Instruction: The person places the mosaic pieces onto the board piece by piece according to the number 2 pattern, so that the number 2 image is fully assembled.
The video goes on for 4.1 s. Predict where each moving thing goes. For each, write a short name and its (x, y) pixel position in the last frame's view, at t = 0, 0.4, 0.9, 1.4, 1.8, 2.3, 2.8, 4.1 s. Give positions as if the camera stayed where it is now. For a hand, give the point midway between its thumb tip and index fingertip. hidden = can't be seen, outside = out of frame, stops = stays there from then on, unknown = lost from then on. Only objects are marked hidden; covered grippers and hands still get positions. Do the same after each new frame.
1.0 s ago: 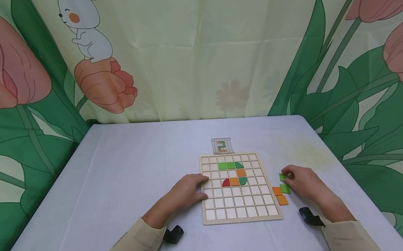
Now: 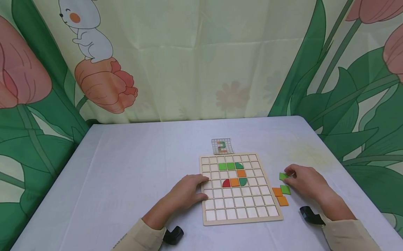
light green square tile: (283, 176) (283, 176) (278, 174) (269, 176) (260, 176) (247, 180) (239, 184) (230, 191)
right hand: (288, 178) (287, 178) (282, 176) (273, 177) (264, 178) (250, 182) (242, 187) (234, 193)

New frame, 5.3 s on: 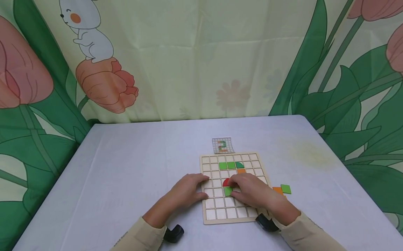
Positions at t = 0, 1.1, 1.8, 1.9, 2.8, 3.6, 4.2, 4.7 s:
right hand: (232, 192) (236, 188) (270, 179) (274, 178) (287, 186) stops

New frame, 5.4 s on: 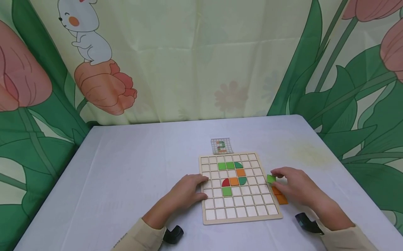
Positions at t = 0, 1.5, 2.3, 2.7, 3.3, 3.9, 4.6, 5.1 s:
light green square tile: (271, 179) (245, 188) (232, 196) (230, 199) stops
right hand: (274, 180) (246, 190) (234, 198) (232, 199) (231, 201) (231, 203) (239, 195) (252, 190)

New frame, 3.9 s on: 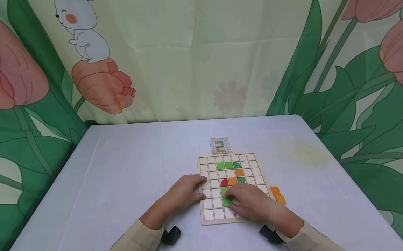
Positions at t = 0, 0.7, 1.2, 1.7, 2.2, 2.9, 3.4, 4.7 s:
right hand: (230, 204) (237, 196) (251, 190) (268, 185) (275, 186) stops

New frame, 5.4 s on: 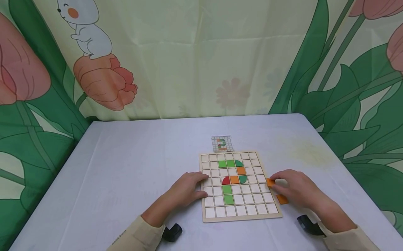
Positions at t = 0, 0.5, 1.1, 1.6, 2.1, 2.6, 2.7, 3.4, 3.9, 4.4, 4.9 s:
orange square tile: (270, 183) (262, 183) (252, 186) (247, 188) (242, 190) (240, 194) (241, 194) (239, 198) stops
right hand: (273, 185) (264, 185) (255, 188) (248, 191) (243, 192) (242, 196) (242, 197) (242, 200) stops

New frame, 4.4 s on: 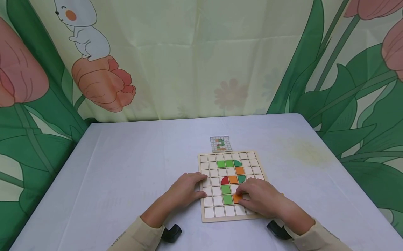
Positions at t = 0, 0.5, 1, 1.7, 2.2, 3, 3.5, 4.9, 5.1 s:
orange square tile: hidden hidden hidden hidden hidden (280, 198) (279, 195) (277, 189) (274, 188)
right hand: (240, 201) (240, 200) (241, 197) (254, 188) (270, 188) (280, 197) (280, 196) (277, 191) (274, 190)

